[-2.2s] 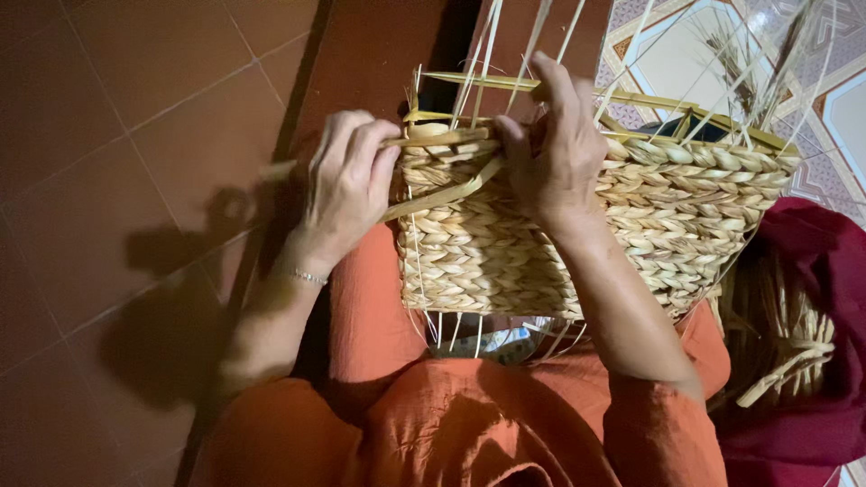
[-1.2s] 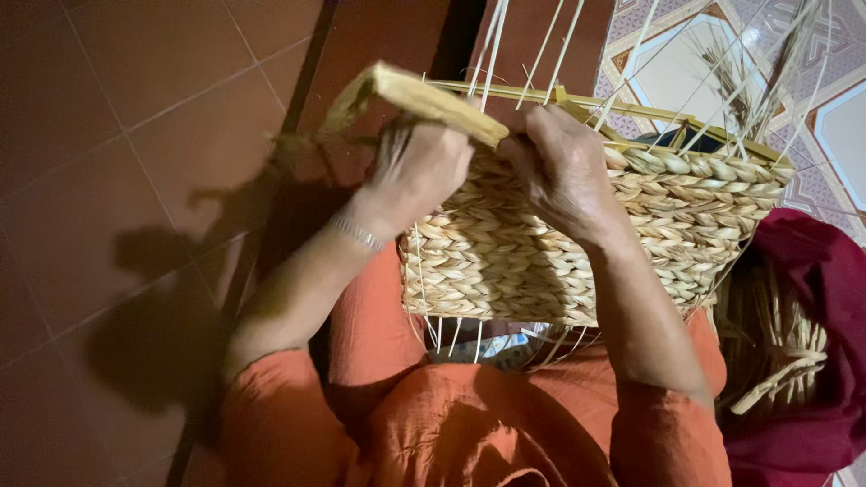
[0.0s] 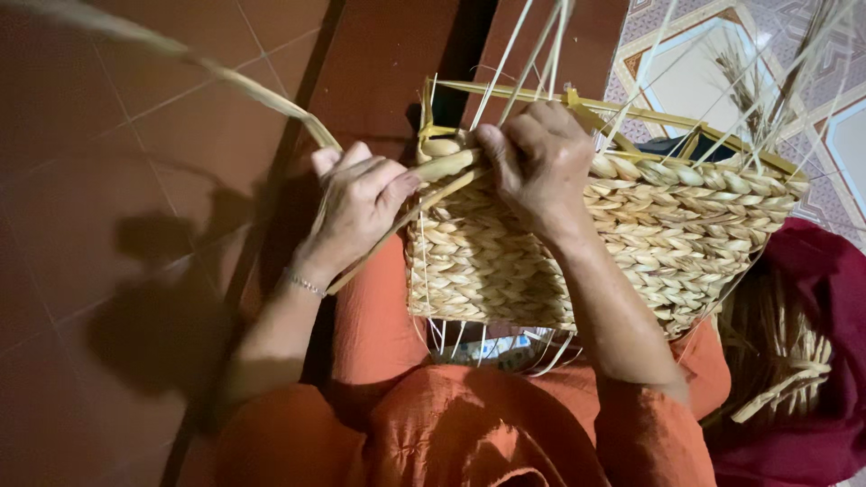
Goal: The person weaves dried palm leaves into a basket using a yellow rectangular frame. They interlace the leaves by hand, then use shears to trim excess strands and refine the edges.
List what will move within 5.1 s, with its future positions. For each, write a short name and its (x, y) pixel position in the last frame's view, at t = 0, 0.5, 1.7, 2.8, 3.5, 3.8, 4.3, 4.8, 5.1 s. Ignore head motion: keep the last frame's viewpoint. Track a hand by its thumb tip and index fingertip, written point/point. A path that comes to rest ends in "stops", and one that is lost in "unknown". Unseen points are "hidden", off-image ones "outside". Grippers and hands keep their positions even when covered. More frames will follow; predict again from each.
woven basket on yellow frame: (589, 227) (579, 230) (585, 227) (581, 228) (575, 238) (582, 235) (585, 231) (565, 231) (564, 228)
long thick dried leaf strand: (318, 133) (415, 178) (425, 233) (294, 202) (405, 305) (396, 298) (392, 273) (478, 164) (391, 116)
short thin dried leaf strand: (399, 226) (362, 190) (428, 140) (365, 134) (429, 233) (387, 212) (398, 198) (358, 186) (358, 186)
left hand: (427, 177)/(416, 182) (430, 149)/(426, 145) (421, 132)/(408, 135) (65, 113)/(49, 104) (428, 210)/(440, 176) (434, 139)/(442, 152) (436, 132)/(450, 143) (335, 104)/(341, 108) (226, 69)/(231, 76)
right hand: (484, 122)/(507, 144) (474, 161)/(478, 132) (482, 119)/(487, 109) (454, 180)/(471, 169) (457, 184)/(467, 180) (460, 176)/(469, 176) (475, 164)/(470, 148) (485, 193)/(500, 175) (449, 151)/(479, 117)

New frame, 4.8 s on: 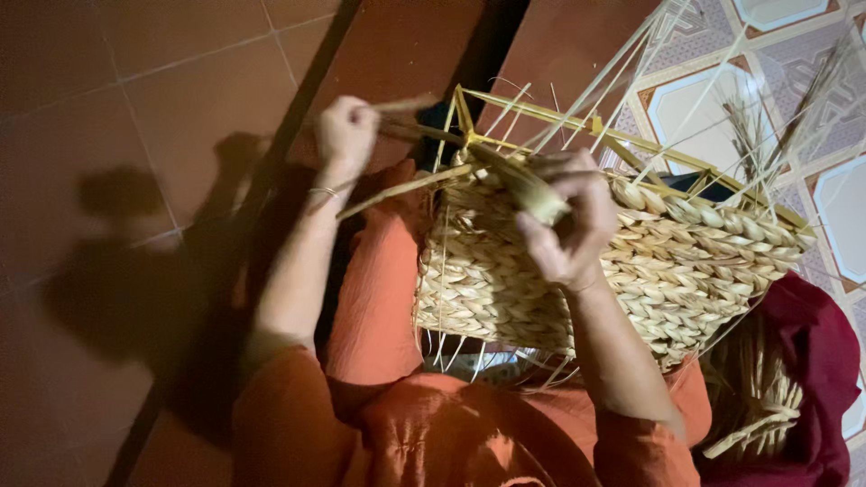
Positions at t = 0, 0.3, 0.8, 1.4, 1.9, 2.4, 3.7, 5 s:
woven basket on yellow frame: (598, 249) (596, 245) (599, 250) (572, 237) (557, 206) (580, 198) (543, 201) (615, 220)
black-handled shears: hidden hidden hidden hidden hidden (682, 436) (686, 427) (567, 244)
long thick dried leaf strand: (507, 176) (425, 121) (379, 108) (394, 82) hidden hidden (437, 53) (482, 49)
short thin dried leaf strand: (403, 188) (403, 188) (403, 188) (391, 128) (447, 70) stops
left hand: (368, 104)/(372, 108) (263, 59)/(265, 67) (250, 80)/(305, 78) (425, 93)/(421, 95) (410, 115)/(403, 102) (469, 81)/(459, 76) (431, 97)/(429, 87) (513, 166)/(516, 156)
right hand: (522, 205)/(539, 190) (490, 161)/(524, 132) (619, 246)/(628, 241) (713, 285)/(695, 297) (654, 275)/(682, 265) (622, 297)/(681, 301) (655, 446)/(671, 435) (557, 277)/(589, 233)

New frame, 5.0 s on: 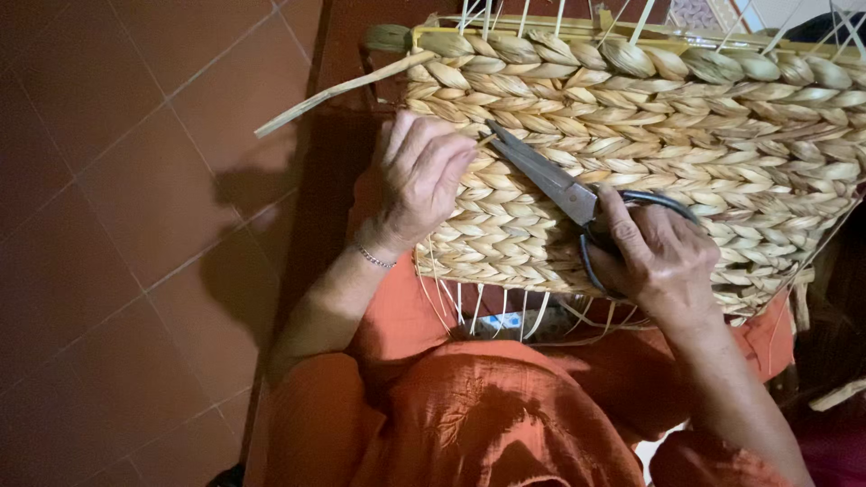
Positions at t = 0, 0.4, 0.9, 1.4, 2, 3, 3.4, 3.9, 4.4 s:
woven basket on yellow frame: (629, 165) (626, 163) (620, 157) (610, 157) (605, 159) (613, 158) (619, 159) (600, 154) (588, 157)
black-handled shears: (582, 206) (581, 208) (572, 209) (524, 186) (522, 193) (507, 258) (506, 243) (496, 273) (495, 240)
left hand: (474, 151)/(469, 143) (412, 136)/(407, 129) (382, 130)/(382, 122) (396, 136)/(395, 132) (390, 146)/(390, 144) (408, 153)/(401, 157) (417, 161)/(412, 169) (402, 120)/(389, 82) (393, 134)/(393, 136)
right hand: (588, 239)/(605, 186) (590, 237)/(607, 186) (579, 240)/(599, 193) (555, 215)/(545, 167) (544, 222)/(540, 171) (534, 289)/(522, 296) (534, 262)/(530, 294) (507, 319)/(511, 299) (526, 266)/(508, 261)

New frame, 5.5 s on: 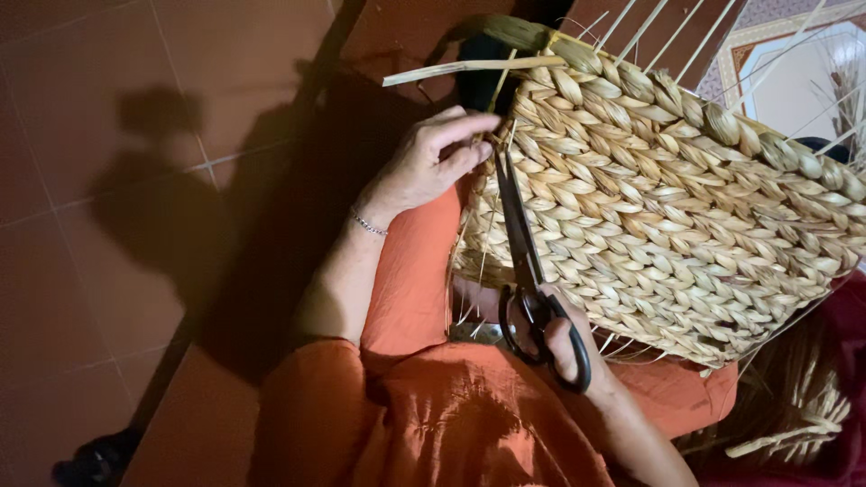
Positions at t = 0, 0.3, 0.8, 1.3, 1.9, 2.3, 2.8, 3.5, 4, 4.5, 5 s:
woven basket on yellow frame: (660, 206) (659, 204) (663, 204) (661, 203) (660, 203) (655, 197) (651, 193) (641, 197) (641, 194) (649, 203) (660, 195)
black-handled shears: (529, 277) (525, 274) (515, 257) (511, 260) (504, 278) (505, 277) (505, 284) (493, 278) (484, 279) (486, 254) (647, 251)
left hand: (485, 149)/(496, 123) (484, 136)/(481, 133) (480, 139)/(481, 135) (479, 143)/(478, 139) (467, 126)/(464, 122) (472, 143)/(468, 136) (486, 154)/(485, 133) (478, 141)/(473, 146) (469, 143)/(466, 149) (464, 144)/(461, 149) (596, 105)/(618, 103)
right hand: (562, 330)/(522, 312) (554, 319)/(521, 312) (532, 286)/(511, 287) (519, 287)/(503, 293) (515, 313)/(497, 308) (516, 313)/(494, 302) (519, 324)/(498, 326) (501, 311)/(483, 311) (489, 313)/(474, 313) (488, 279)/(475, 290) (611, 286)/(659, 243)

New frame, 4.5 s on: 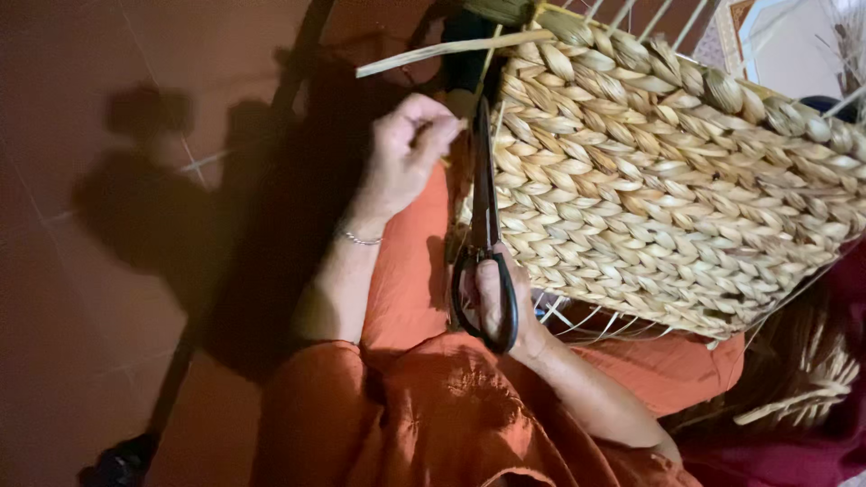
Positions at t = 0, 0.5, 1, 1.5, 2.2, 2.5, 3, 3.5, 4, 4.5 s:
woven basket on yellow frame: (656, 176) (669, 167) (699, 184) (721, 189) (721, 190) (723, 193) (681, 188) (657, 168) (694, 183) (694, 187)
black-handled shears: (484, 238) (655, 227) (727, 200) (707, 189) (700, 188) (690, 181) (688, 237) (785, 272) (785, 257) (776, 238)
left hand: (455, 124)/(451, 129) (591, 72)/(615, 68) (644, 66)/(643, 75) (663, 73)/(665, 82) (664, 69)/(666, 78) (670, 68)/(674, 80) (636, 118)/(638, 123) (682, 175)/(733, 187) (747, 112)/(736, 113) (761, 128)/(742, 122)
right hand: (486, 264)/(475, 275) (617, 265)/(669, 218) (710, 244)/(778, 196) (695, 232)/(753, 180) (680, 231)/(745, 177) (670, 219)/(739, 167) (680, 267)/(736, 229) (748, 300)/(831, 278) (753, 290)/(833, 258) (743, 266)/(831, 233)

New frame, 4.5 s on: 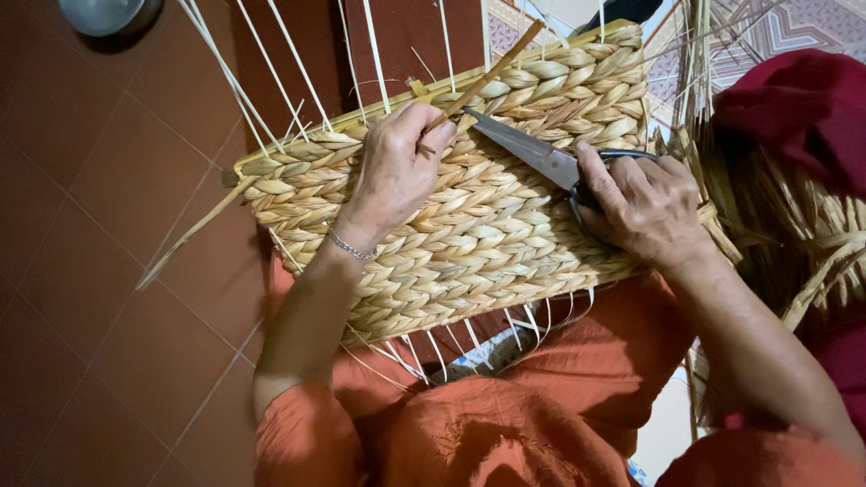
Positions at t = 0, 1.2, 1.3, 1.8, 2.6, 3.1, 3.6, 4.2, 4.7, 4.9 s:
black-handled shears: (563, 169) (550, 192) (550, 193) (551, 186) (556, 193) (537, 190) (526, 189) (648, 213) (676, 206) (662, 187)
left hand: (449, 126)/(437, 129) (442, 114)/(437, 82) (445, 126)/(438, 103) (444, 121)/(444, 99) (431, 115)/(440, 96) (428, 113)/(440, 98) (438, 113)/(444, 102) (437, 112)/(433, 83) (549, 130)/(537, 132) (551, 127)/(538, 137)
right hand: (573, 201)/(581, 142) (581, 234)/(558, 184) (587, 234)/(558, 184) (574, 227)/(556, 176) (637, 226)/(566, 183) (608, 203)/(548, 165) (586, 199)/(526, 168) (656, 251)/(672, 200) (681, 238)/(708, 193) (665, 229)/(689, 174)

